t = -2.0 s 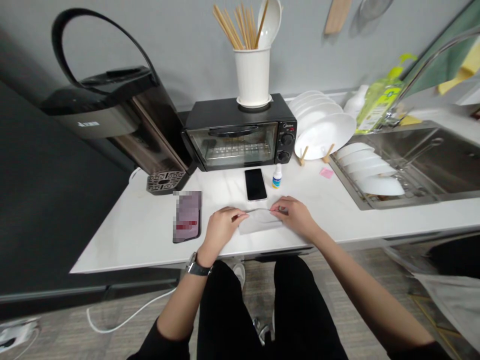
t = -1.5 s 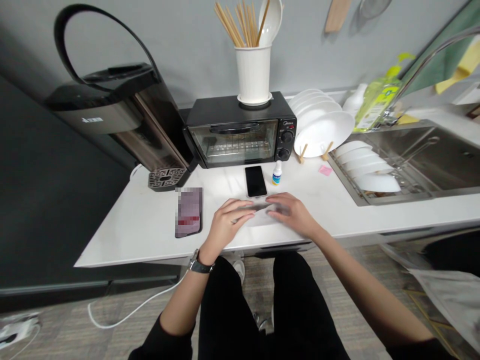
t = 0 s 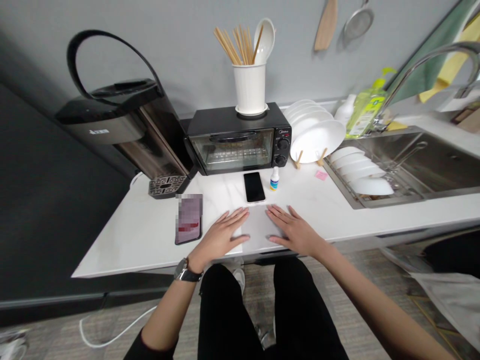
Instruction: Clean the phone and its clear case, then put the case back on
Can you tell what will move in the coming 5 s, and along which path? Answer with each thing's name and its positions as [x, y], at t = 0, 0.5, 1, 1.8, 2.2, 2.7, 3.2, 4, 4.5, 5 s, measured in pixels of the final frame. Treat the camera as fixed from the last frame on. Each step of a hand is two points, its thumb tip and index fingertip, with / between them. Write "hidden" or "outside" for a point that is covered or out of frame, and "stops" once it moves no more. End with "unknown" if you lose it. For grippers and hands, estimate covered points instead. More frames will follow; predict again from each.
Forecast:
small white spray bottle: [275, 180] [275, 180] [274, 178] [271, 187] [278, 179] [268, 196] [270, 195] [268, 206] [271, 208] [269, 203]
small clear bottle cap: [275, 171] [275, 171] [275, 170] [263, 181] [233, 168] [242, 173] stops
left hand: [248, 239]/[251, 214] [246, 238]/[249, 213] [261, 186]/[264, 170] [268, 181]/[267, 181] [236, 163]/[235, 165] [248, 169]/[247, 165] stops
right hand: [270, 239]/[265, 210] [269, 239]/[264, 210] [271, 182]/[275, 166] [262, 188]/[264, 186] [269, 181]/[274, 182] [263, 202]/[254, 193] [267, 198]/[252, 190] [262, 213]/[249, 206] [264, 213]/[256, 213] [263, 207]/[252, 203]

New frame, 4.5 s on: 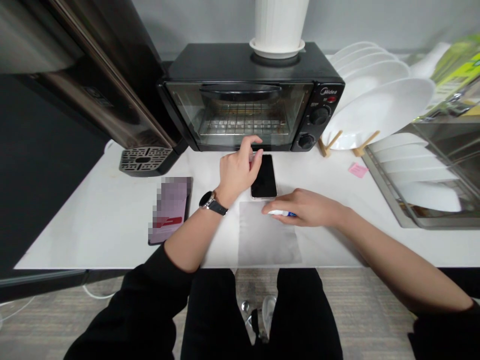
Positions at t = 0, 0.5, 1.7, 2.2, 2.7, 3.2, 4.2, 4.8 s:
small white spray bottle: [284, 213] [284, 206] [290, 189] [301, 159] [310, 154] stops
small clear bottle cap: [253, 156] [253, 158] hidden [303, 147] [316, 143] stops
black smartphone: [264, 177] [264, 177] [264, 177] [264, 177] [264, 176] [269, 173] [276, 182] [280, 186]
clear phone case: [264, 177] [264, 177] [264, 177] [264, 177] [264, 176] [269, 173] [276, 182] [280, 186]
left hand: [261, 151]/[259, 143] [261, 151]/[259, 143] [285, 179]/[286, 151] [266, 160]/[264, 149] [273, 177]/[260, 153] [275, 179]/[274, 157] [277, 203]/[285, 169] [282, 207]/[290, 168]
right hand: [274, 219]/[263, 216] [274, 211]/[259, 202] [276, 194]/[266, 175] [294, 165]/[301, 137] [301, 157]/[315, 132] [311, 152]/[323, 134] [300, 170]/[295, 169] [301, 162]/[297, 185]

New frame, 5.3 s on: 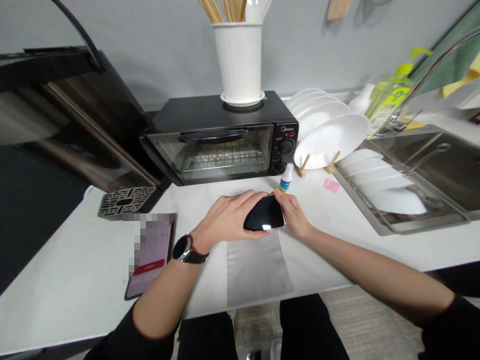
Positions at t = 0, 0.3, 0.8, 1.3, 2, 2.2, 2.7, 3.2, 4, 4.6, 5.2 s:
black smartphone: [260, 214] [259, 213] [252, 198] [250, 194] [254, 195] [255, 194] [256, 197] [210, 189] [246, 201] [242, 203] [242, 203]
clear phone case: [260, 214] [259, 213] [252, 198] [251, 194] [255, 195] [256, 195] [262, 202] [262, 204] [272, 225] [256, 235] [228, 252]
left hand: [265, 233]/[266, 195] [265, 233]/[265, 196] [262, 211]/[253, 180] [258, 205]/[248, 176] [266, 205]/[251, 175] [270, 208]/[252, 175] [267, 210]/[255, 174] [213, 174]/[215, 157] [257, 215]/[258, 186] [240, 192]/[241, 172] [231, 270]/[210, 238]
right hand: [275, 189]/[279, 209] [273, 189]/[276, 209] [270, 189]/[262, 196] [269, 191]/[259, 188] [270, 188]/[268, 195] [273, 187]/[272, 195] [277, 185]/[268, 190] [285, 182]/[276, 191] [278, 186]/[271, 197] [266, 197]/[262, 204] [271, 243]/[271, 232]

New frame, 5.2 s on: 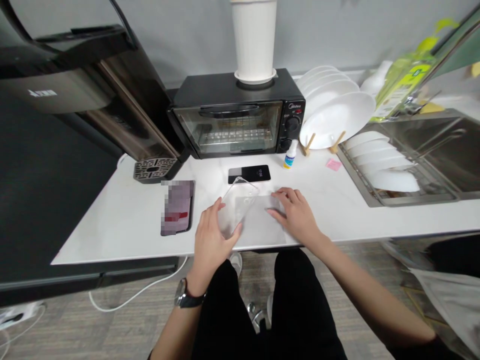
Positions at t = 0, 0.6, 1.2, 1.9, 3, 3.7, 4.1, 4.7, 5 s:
grey cleaning cloth: [261, 220] [269, 213] [304, 200] [263, 208] [282, 207] [277, 207] [269, 217] [259, 220] [273, 210]
clear phone case: [237, 205] [260, 206] [261, 208] [259, 209] [260, 211] stops
left hand: [239, 221]/[223, 195] [259, 229]/[244, 188] [257, 229]/[245, 190] [257, 228]/[247, 188] [257, 230]/[245, 187] [257, 230]/[246, 187] [253, 230]/[243, 186] [251, 230]/[243, 187] [257, 231]/[245, 186]
right hand: [272, 205]/[273, 197] [285, 210]/[285, 209] [326, 182]/[319, 183] [255, 231]/[256, 206] [280, 227]/[276, 213] [272, 229]/[272, 208] [266, 242]/[260, 225] [258, 248]/[252, 229] [263, 231]/[266, 208]

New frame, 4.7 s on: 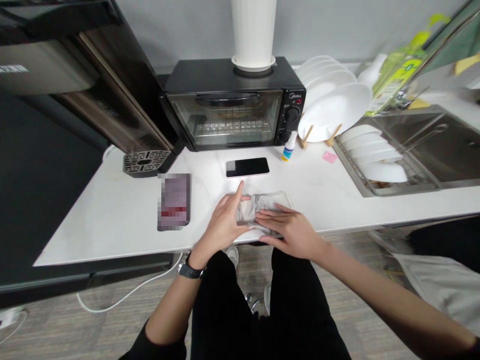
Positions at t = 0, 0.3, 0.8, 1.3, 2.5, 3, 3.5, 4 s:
grey cleaning cloth: [259, 213] [273, 202] [278, 203] [266, 206] [262, 210] [251, 210] [265, 203] [282, 202]
right hand: [259, 240]/[253, 222] [263, 223]/[265, 201] [278, 218]/[274, 207] [267, 227]/[262, 216] [258, 234]/[253, 220] [236, 241]/[237, 217] [250, 228]/[252, 206] [282, 214]/[277, 204]

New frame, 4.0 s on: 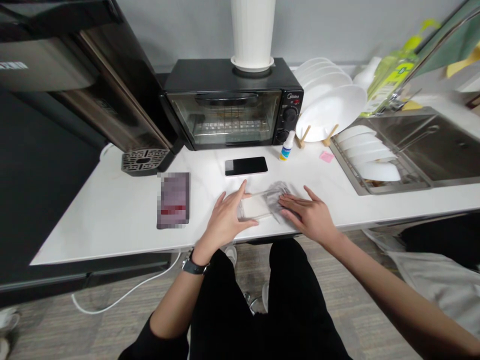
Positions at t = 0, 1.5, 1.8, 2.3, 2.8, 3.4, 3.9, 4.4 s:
grey cleaning cloth: [280, 201] [252, 211] [281, 201] [269, 203] [255, 208] [255, 208] [272, 202] [282, 204]
right hand: [280, 213]/[275, 203] [236, 240]/[238, 218] [281, 215]/[278, 205] [268, 224]/[264, 214] [243, 238]/[243, 217] [240, 229]/[242, 209] [261, 221]/[264, 202] [284, 219]/[278, 209]

